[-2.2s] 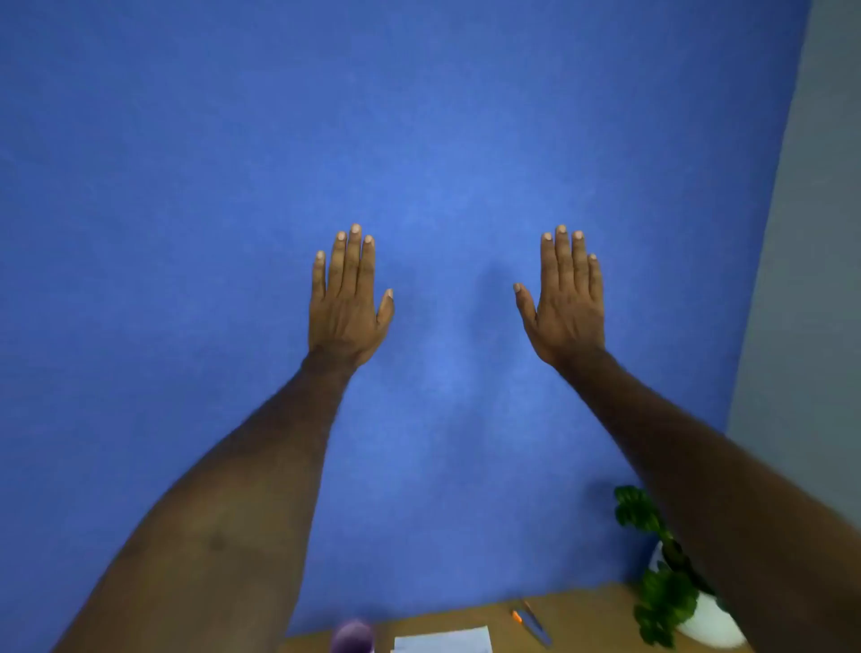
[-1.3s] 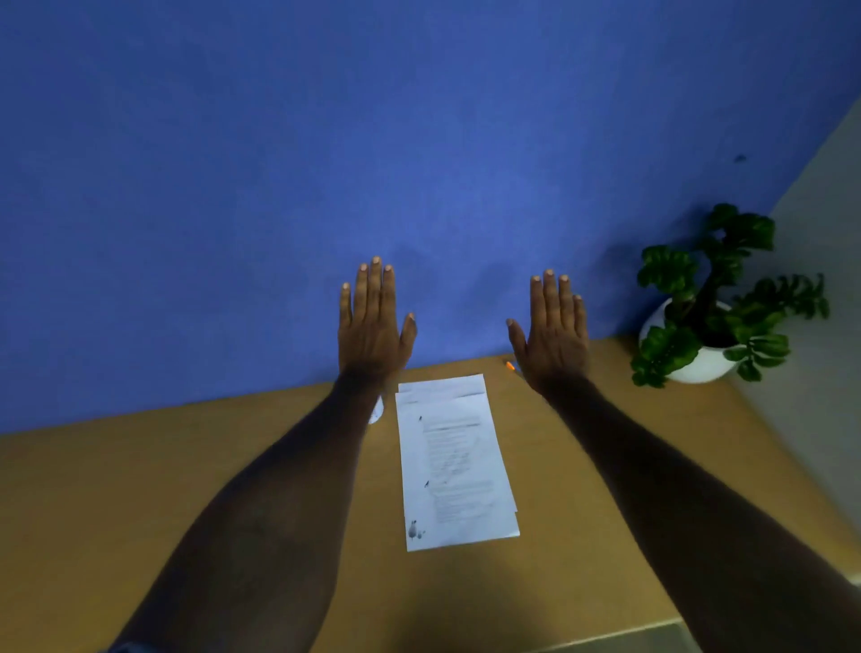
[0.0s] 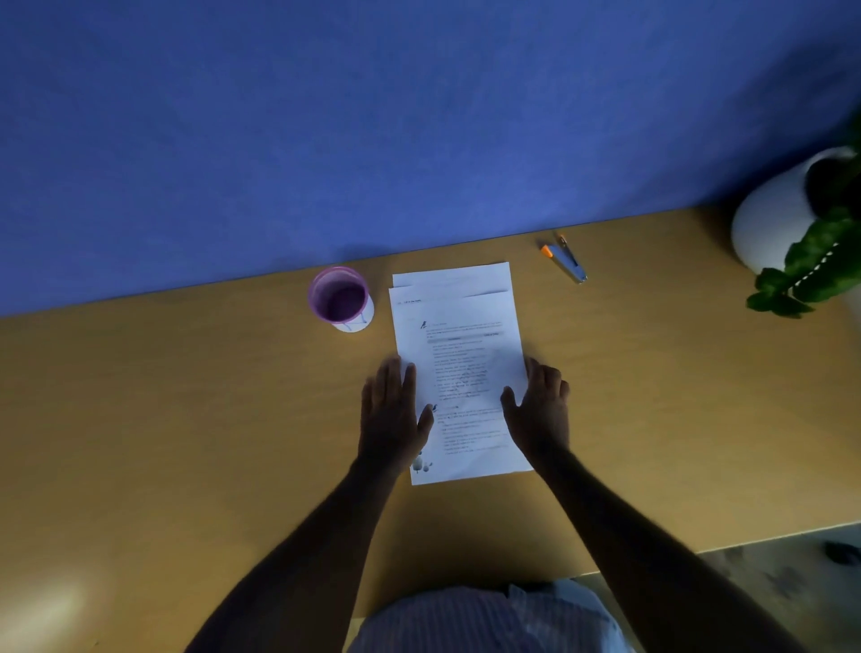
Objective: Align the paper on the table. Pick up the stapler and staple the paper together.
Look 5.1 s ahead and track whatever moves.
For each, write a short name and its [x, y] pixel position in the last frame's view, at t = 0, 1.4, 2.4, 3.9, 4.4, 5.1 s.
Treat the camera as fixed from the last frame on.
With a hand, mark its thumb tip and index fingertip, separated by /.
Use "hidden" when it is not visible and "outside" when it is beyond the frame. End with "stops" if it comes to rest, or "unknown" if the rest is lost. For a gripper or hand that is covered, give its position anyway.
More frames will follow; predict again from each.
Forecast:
stack of printed white paper: [463, 372] [475, 392] [551, 396] [530, 429] [534, 418] [532, 403]
left hand: [428, 409]/[407, 372] [425, 385]/[395, 358] [509, 357]/[524, 343] [466, 369]/[464, 368] [459, 369]/[462, 367] [471, 368]/[477, 359]
right hand: [506, 394]/[530, 364] [531, 410]/[526, 403] [510, 395]/[541, 340] [515, 361]/[515, 352] [509, 361]/[501, 357] [571, 289]/[575, 281]

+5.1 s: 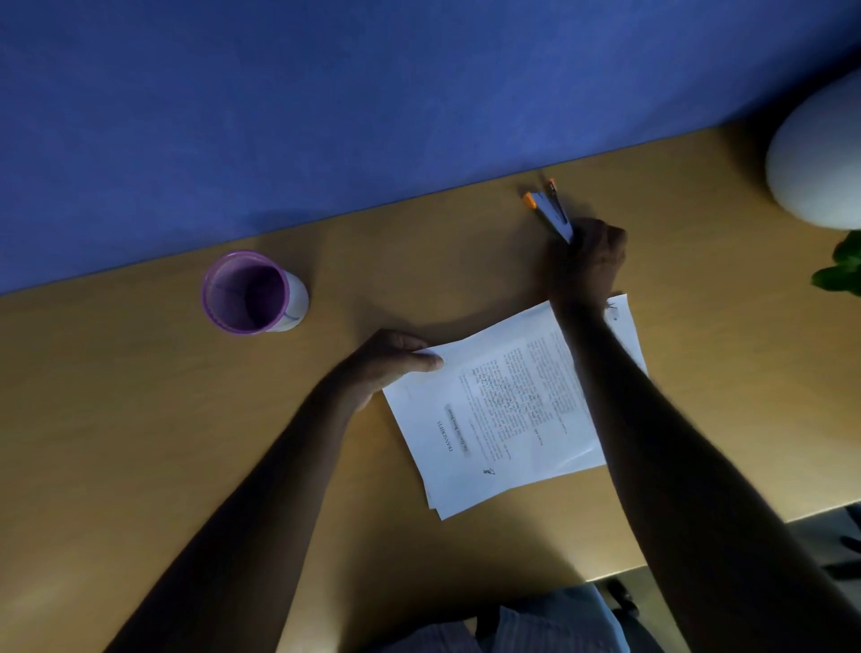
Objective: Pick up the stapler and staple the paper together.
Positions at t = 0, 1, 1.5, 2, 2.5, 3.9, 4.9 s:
small blue and orange stapler: [553, 215] [486, 383] [473, 380] [472, 376] [473, 376] [473, 375] [484, 373]
left hand: [441, 365]/[448, 351] [444, 365]/[444, 362] [440, 360]/[442, 363] [445, 360]/[434, 364] [443, 361]/[444, 362] stops
right hand: [564, 250]/[568, 237] [473, 385]/[480, 368] [468, 377]/[471, 364] [468, 373]/[468, 358] [468, 374]/[468, 355] [459, 375]/[461, 361] [473, 346]/[468, 353]

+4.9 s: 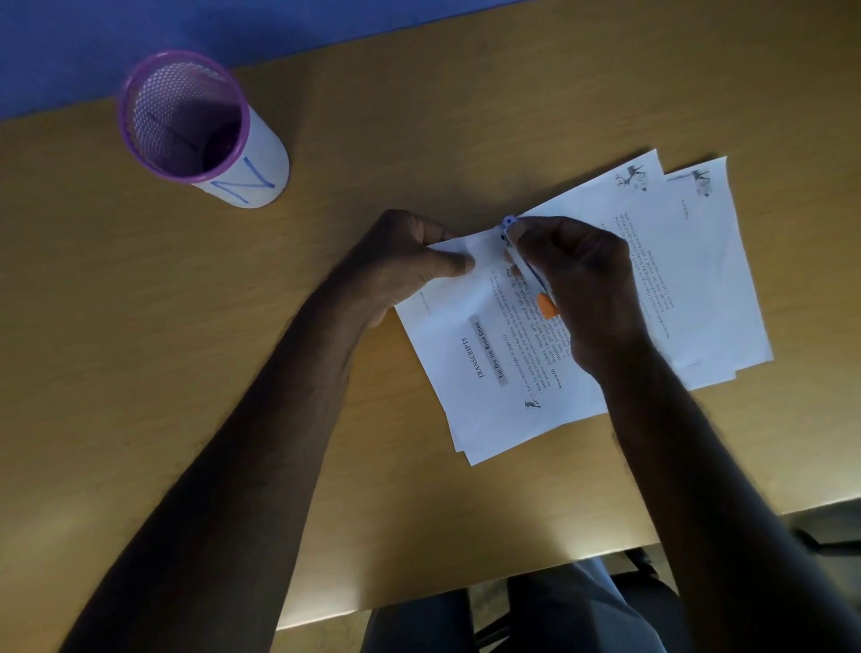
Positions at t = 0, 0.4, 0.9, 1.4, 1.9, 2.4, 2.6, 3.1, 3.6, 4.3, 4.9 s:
small blue and orange stapler: [527, 267] [522, 269] [516, 279] [512, 278] [511, 275] [514, 271] [515, 274] [516, 269] [515, 271] [515, 283] [516, 272]
left hand: [469, 268]/[470, 265] [469, 254]/[474, 259] [467, 255]/[468, 266] [468, 257]/[462, 267] [469, 261]/[468, 264] [472, 262]/[464, 267] [471, 264]/[463, 269] [470, 260]/[462, 268] [472, 264]/[463, 267] [473, 259]/[460, 266] [477, 259]/[453, 264]
right hand: [516, 224]/[506, 238] [511, 274]/[520, 255] [503, 282]/[507, 260] [498, 279]/[505, 263] [494, 278]/[501, 266] [491, 282]/[494, 260] [493, 282]/[497, 260] [496, 275]/[500, 255] [493, 278]/[498, 252] [493, 289]/[496, 266] [495, 280]/[497, 257]

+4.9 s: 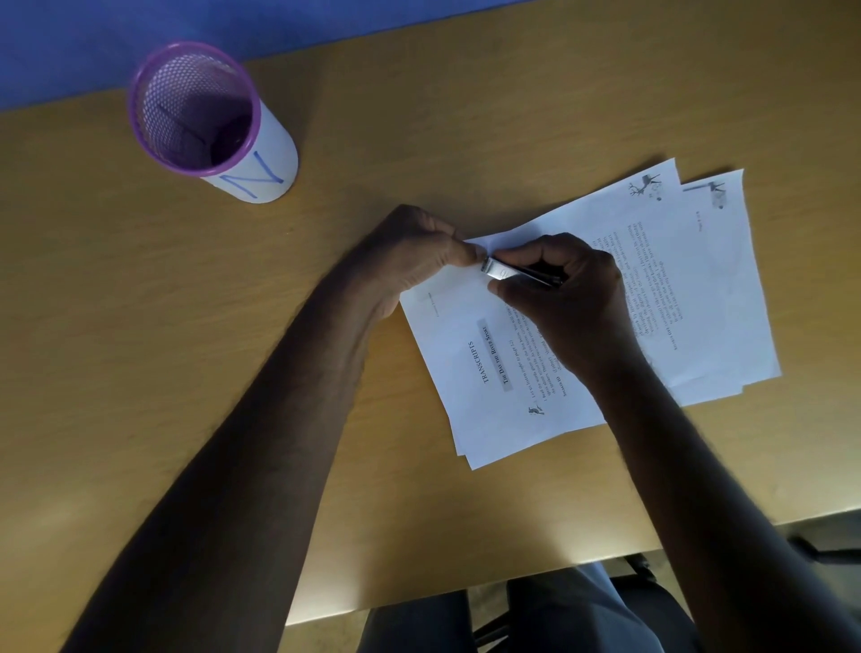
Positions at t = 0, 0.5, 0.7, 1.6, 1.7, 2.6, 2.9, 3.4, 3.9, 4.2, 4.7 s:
small blue and orange stapler: [521, 273] [521, 274] [521, 274] [524, 272] [524, 272] [503, 297] [522, 296] [528, 282] [524, 272] stops
left hand: [482, 259]/[457, 264] [478, 261]/[453, 261] [480, 256]/[460, 250] [481, 256]/[471, 259] [481, 257]/[469, 260] [486, 259]/[467, 257] [485, 258]/[466, 258] [487, 258]/[480, 260] [484, 259]/[460, 259] [482, 261]/[468, 257] [480, 258]/[470, 254]
right hand: [500, 280]/[502, 257] [495, 282]/[496, 258] [492, 283]/[494, 260] [501, 276]/[506, 250] [499, 277]/[505, 253] [483, 303]/[481, 284] [495, 305]/[498, 282] [512, 285]/[517, 266] [508, 282]/[510, 264] [504, 279]/[510, 261] [501, 282]/[508, 259]

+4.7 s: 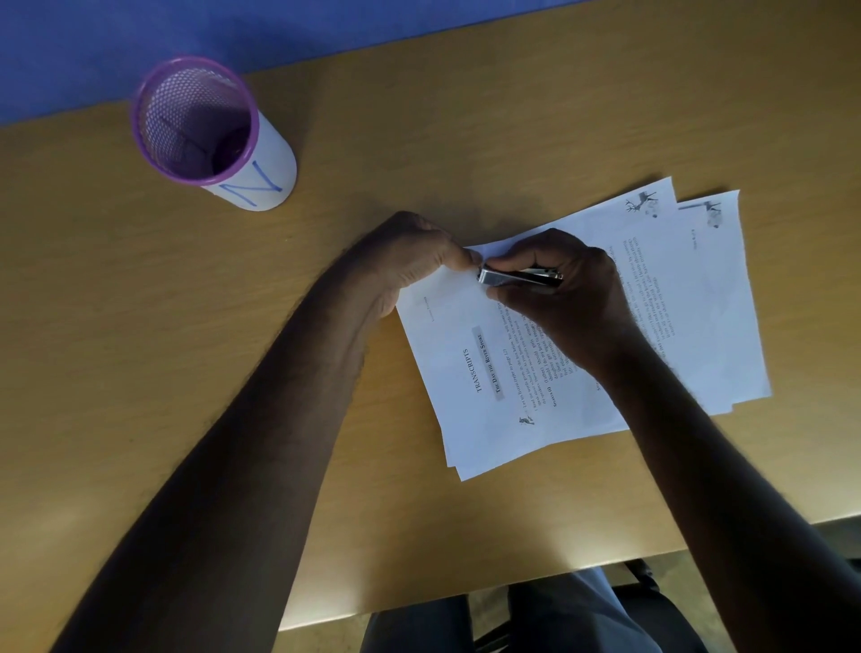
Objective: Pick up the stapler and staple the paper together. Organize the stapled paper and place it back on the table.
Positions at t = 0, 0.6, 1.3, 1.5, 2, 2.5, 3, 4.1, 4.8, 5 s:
stack of printed white paper: [583, 329] [577, 331] [573, 332] [571, 332] [571, 331] [572, 340] [479, 349] [471, 347] [563, 332] [563, 332]
small blue and orange stapler: [519, 276] [525, 277] [559, 203] [549, 171] [566, 162] [566, 162] [566, 162] [563, 171] [562, 285] [534, 304]
left hand: [475, 264]/[466, 260] [475, 264]/[467, 262] [475, 269]/[477, 260] [476, 269]/[478, 260] [471, 262]/[478, 259] [428, 210]/[437, 196] [560, 237]/[531, 228] [371, 278]/[382, 268] [478, 259]/[488, 243] [462, 255]/[479, 243]
right hand: [496, 287]/[502, 265] [501, 288]/[508, 265] [548, 201]/[552, 176] [552, 172]/[540, 151] [546, 226]/[523, 206] [552, 249]/[556, 235] [537, 312]/[545, 283] [567, 178]/[579, 166] [538, 285]/[555, 263] [514, 298]/[529, 276]

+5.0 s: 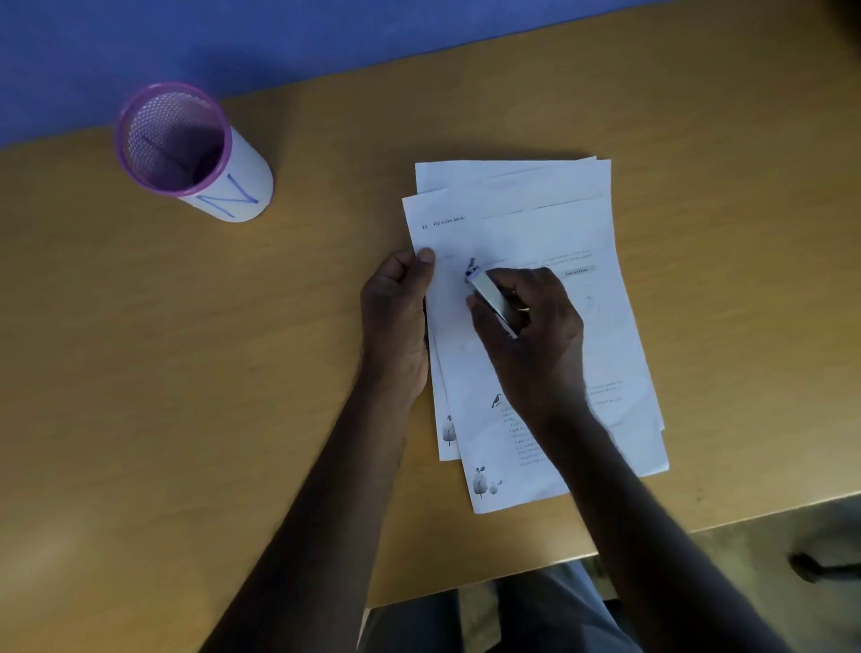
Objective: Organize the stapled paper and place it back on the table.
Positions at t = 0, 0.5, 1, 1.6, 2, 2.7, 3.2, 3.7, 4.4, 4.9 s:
small blue and orange stapler: [495, 300] [477, 291] [473, 284] [474, 273] [481, 270] [494, 276] [517, 279] [539, 264] [579, 295] [579, 295]
left hand: [428, 257]/[443, 245] [433, 263]/[445, 256] [436, 262]/[447, 252] [432, 260]/[446, 256] [436, 256]/[450, 250] [439, 254]/[452, 253] [435, 253]/[450, 254] [411, 270]/[403, 245] [348, 288]/[302, 240] [345, 287]/[300, 238]
right hand: [477, 296]/[491, 275] [461, 287]/[478, 273] [458, 278]/[472, 263] [461, 270]/[470, 248] [464, 266]/[473, 245] [482, 260]/[488, 246] [502, 272]/[508, 273] [533, 270]/[551, 250] [475, 243]/[471, 239] [471, 243]/[470, 247]

